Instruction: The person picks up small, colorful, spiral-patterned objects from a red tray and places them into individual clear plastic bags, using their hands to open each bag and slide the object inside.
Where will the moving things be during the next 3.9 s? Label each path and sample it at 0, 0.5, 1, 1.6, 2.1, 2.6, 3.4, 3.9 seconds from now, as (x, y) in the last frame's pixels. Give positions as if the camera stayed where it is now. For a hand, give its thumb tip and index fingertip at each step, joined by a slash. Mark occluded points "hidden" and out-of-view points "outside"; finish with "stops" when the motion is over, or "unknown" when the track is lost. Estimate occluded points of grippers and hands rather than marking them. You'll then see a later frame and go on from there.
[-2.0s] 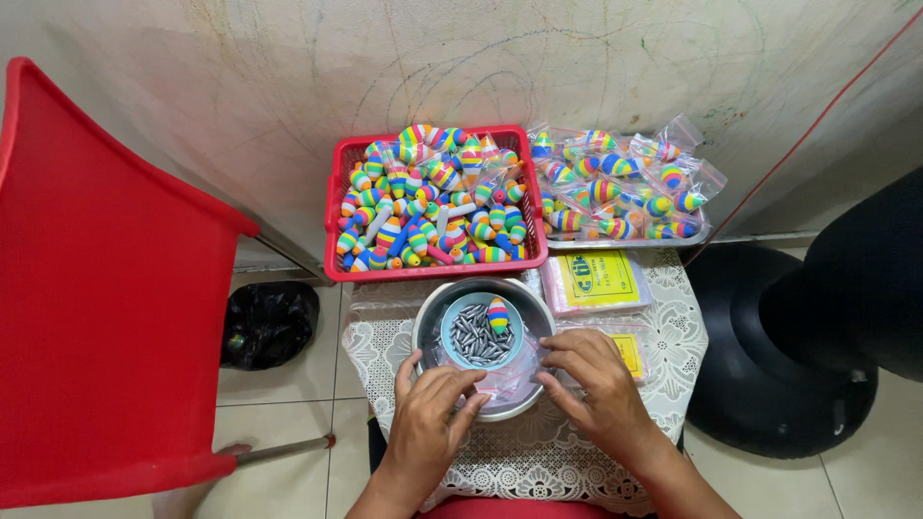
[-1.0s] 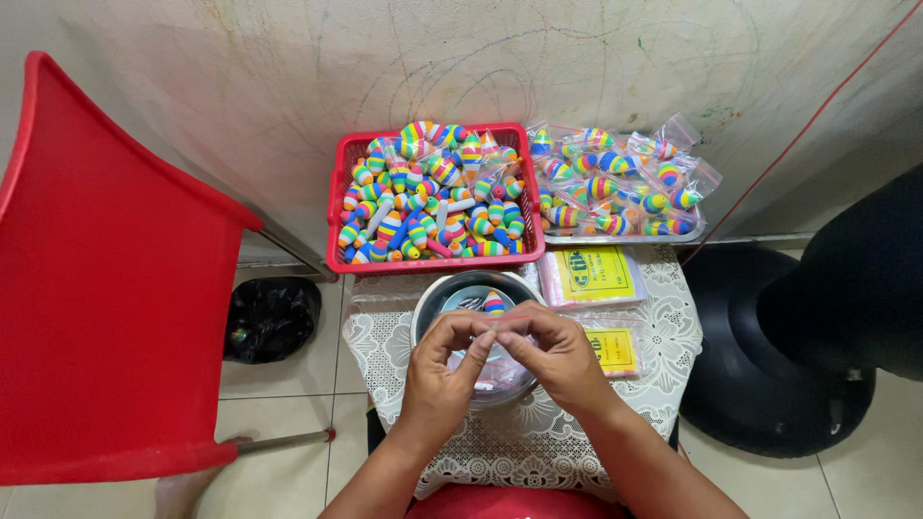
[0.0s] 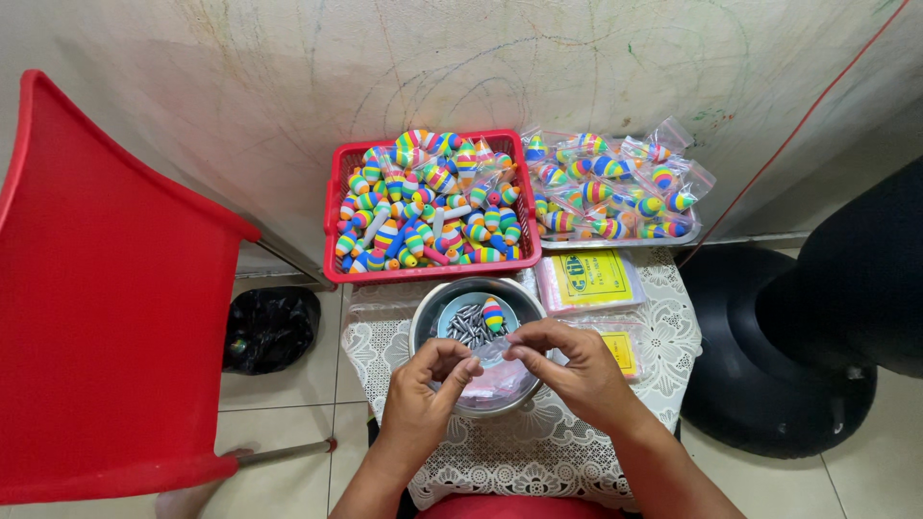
clear zip bag: (490, 359) (475, 372) (487, 372) stops
bagged rainbow striped float: (558, 222) (558, 222) (558, 222) (558, 222) (561, 220) (541, 156) (425, 127) (437, 127)
left hand: (474, 363)/(472, 363) (494, 375)/(486, 347) (483, 366)/(479, 368) (476, 366)/(473, 364) (483, 368)/(479, 370) stops
right hand: (513, 355)/(505, 345) (503, 363)/(498, 363) (591, 247)/(595, 236) (602, 211)/(602, 211) (575, 225)/(585, 229) (555, 138)/(558, 139) (436, 163)/(414, 149) (476, 186)/(446, 170)

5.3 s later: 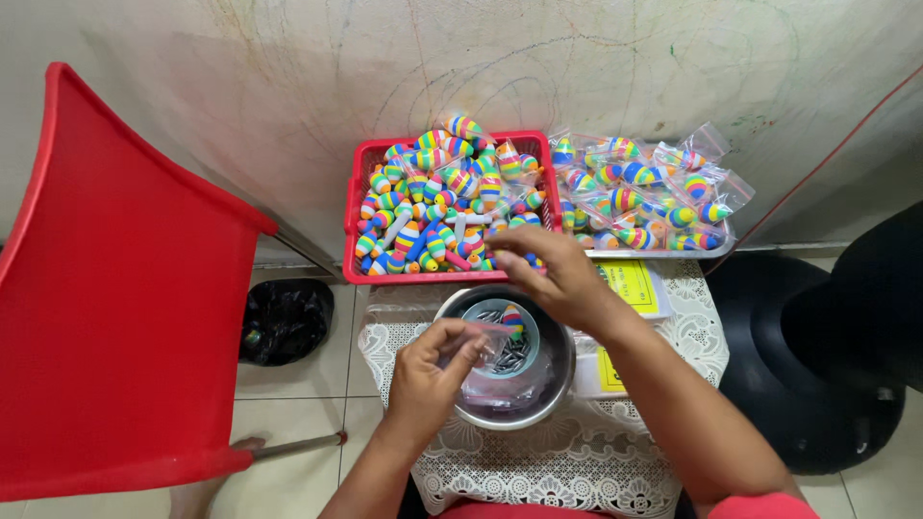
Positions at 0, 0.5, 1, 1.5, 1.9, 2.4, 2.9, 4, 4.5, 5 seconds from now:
clear zip bag: (486, 340) (515, 358) (520, 375) (529, 377) (518, 374) (525, 368) (517, 370) (527, 367) (538, 354) (535, 352)
left hand: (483, 344)/(483, 341) (505, 365)/(503, 366) (508, 371)/(510, 354) (517, 366)/(511, 356) (520, 374)/(514, 353) (503, 363)/(500, 364) (494, 362)/(495, 368) (498, 366)/(492, 369) (494, 363)/(494, 352) (489, 357)/(495, 362)
right hand: (500, 258)/(487, 245) (526, 344)/(521, 344) (526, 346)/(564, 377) (563, 354)/(566, 319) (531, 385)/(540, 361) (551, 359)/(546, 361) (540, 380)/(540, 375) (560, 377)/(551, 365) (579, 362)/(575, 352) (576, 363)/(569, 354)

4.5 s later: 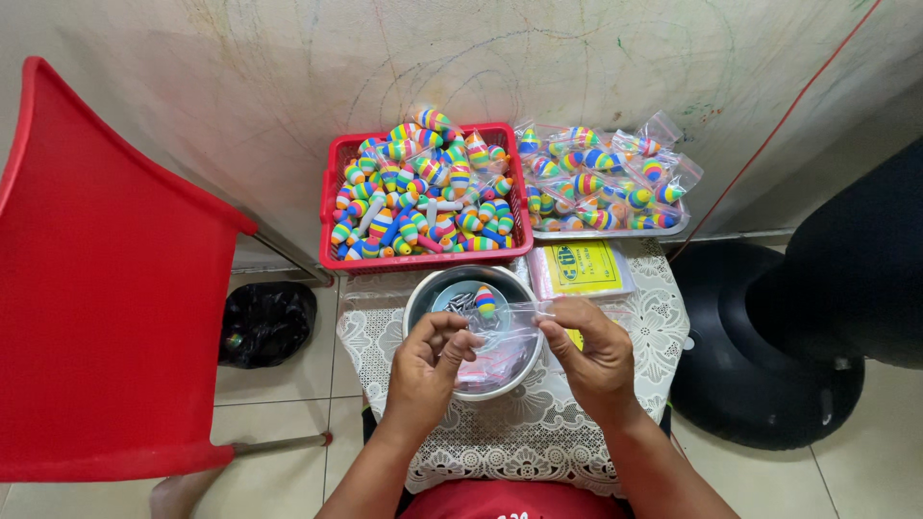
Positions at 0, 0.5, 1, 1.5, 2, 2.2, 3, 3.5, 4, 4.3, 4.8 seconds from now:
clear zip bag: (506, 324) (503, 322) (489, 331) (482, 349) (474, 350) (472, 350) (443, 339) (445, 329) (460, 323) (467, 332) (473, 329)
rainbow striped float: (485, 301) (485, 301) (485, 301) (485, 301) (485, 301) (485, 301) (494, 290) (499, 282) (492, 301) (484, 315) (468, 329)
left hand: (465, 334)/(466, 327) (460, 330)/(467, 336) (498, 350)/(486, 307) (488, 356)/(494, 318) (490, 349)/(486, 320) (492, 343)/(479, 319) (463, 338)/(443, 307) (465, 335)/(445, 304) (486, 323)/(460, 287) (496, 331)/(478, 293) (500, 338)/(452, 274)
right hand: (544, 328)/(540, 320) (540, 329)/(534, 321) (504, 351)/(495, 330) (483, 369)/(480, 346) (483, 371)/(478, 346) (510, 345)/(507, 319) (481, 300)/(483, 300) (494, 290)/(486, 265) (497, 317)/(516, 286) (483, 334)/(506, 303) (499, 330)/(498, 336)

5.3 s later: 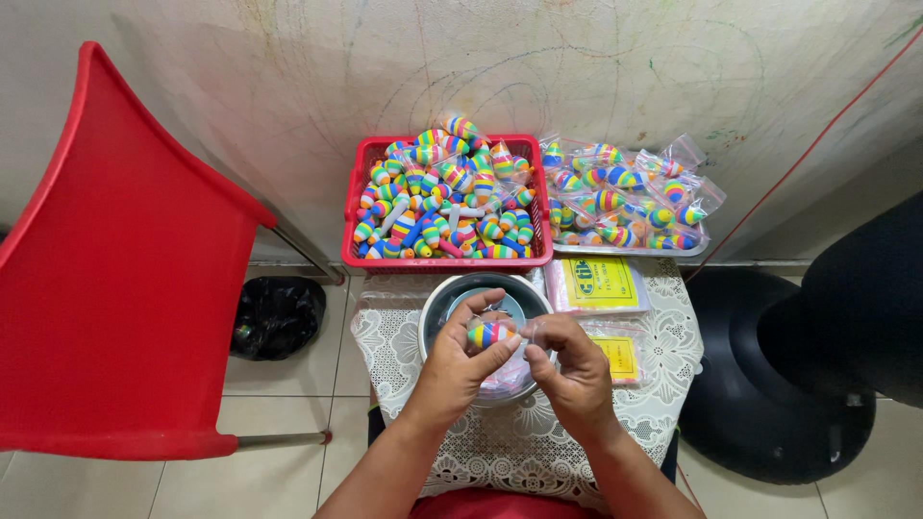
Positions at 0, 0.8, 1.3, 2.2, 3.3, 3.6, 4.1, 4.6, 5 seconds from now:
clear zip bag: (500, 336) (493, 345) (498, 340) (508, 341) (504, 353) (503, 354) (500, 358) stops
rainbow striped float: (490, 334) (474, 336) (480, 330) (489, 342) (493, 361) (494, 364) (487, 366) (490, 378) (491, 378)
left hand: (515, 341)/(503, 296) (508, 346)/(476, 282) (506, 343)/(493, 321) (512, 353)/(501, 335) (506, 356)/(497, 314) (499, 345)/(496, 343) (505, 350)/(500, 352) stops
right hand: (530, 349)/(529, 340) (516, 363)/(511, 360) (520, 360)/(512, 354) (531, 351)/(520, 343) (521, 353)/(513, 350) (521, 359)/(515, 355) (515, 365)/(516, 366) stops

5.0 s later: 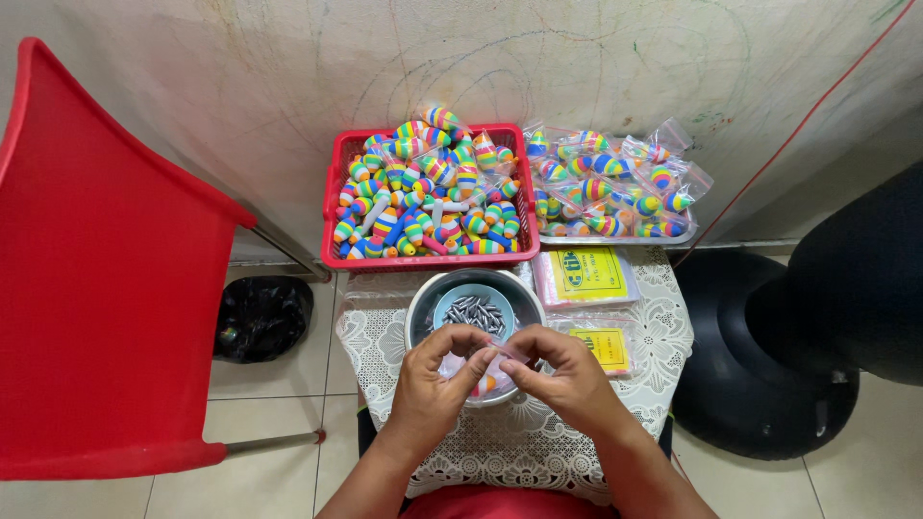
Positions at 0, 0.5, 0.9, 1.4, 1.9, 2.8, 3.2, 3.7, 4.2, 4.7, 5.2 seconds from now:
clear zip bag: (489, 366) (487, 355) (495, 360) (500, 355) (499, 348) (506, 362) (505, 361) (508, 358) (500, 359) (497, 358) (490, 360)
rainbow striped float: (479, 382) (477, 360) (486, 363) (487, 360) (481, 352) (491, 369) (494, 367) (500, 365) (493, 367) stops
left hand: (492, 353)/(490, 348) (501, 360)/(502, 353) (504, 368)/(510, 350) (487, 350)/(499, 340) (500, 362)/(494, 339) (494, 369)/(499, 360) (489, 367)/(490, 360) (488, 367)/(493, 346) (488, 359)/(492, 360) (487, 359)/(490, 357) (502, 357)/(500, 339)
right hand: (502, 365)/(506, 365) (514, 349)/(514, 352) (514, 349)/(510, 353) (515, 360)/(511, 350) (516, 346)/(495, 341) (540, 347)/(523, 368) (536, 350)/(523, 362) (534, 345)/(527, 363) (520, 355)/(518, 360) (521, 350)/(517, 358) (515, 349)/(510, 355)

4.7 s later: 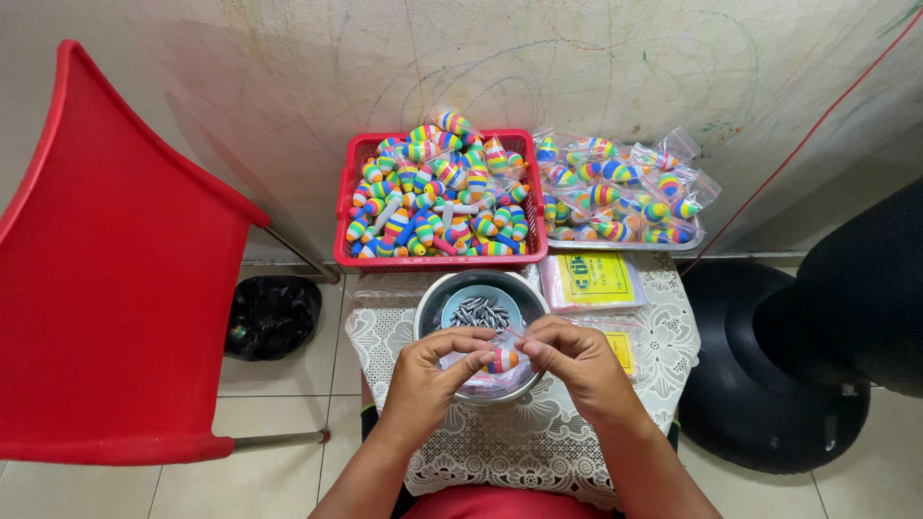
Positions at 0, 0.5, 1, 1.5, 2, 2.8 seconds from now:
clear zip bag: (503, 355) (497, 356) (502, 356) (503, 356) (503, 354) (500, 336)
left hand: (493, 355)/(496, 353) (508, 352)/(506, 336) (496, 336)/(500, 340) (513, 352)/(508, 348) (506, 339)/(506, 339) (498, 331)/(500, 326)
right hand: (527, 348)/(523, 355) (521, 346)/(516, 352) (528, 354)/(529, 347) (526, 350)/(527, 348) (521, 341)/(522, 338) (511, 329)/(511, 330)

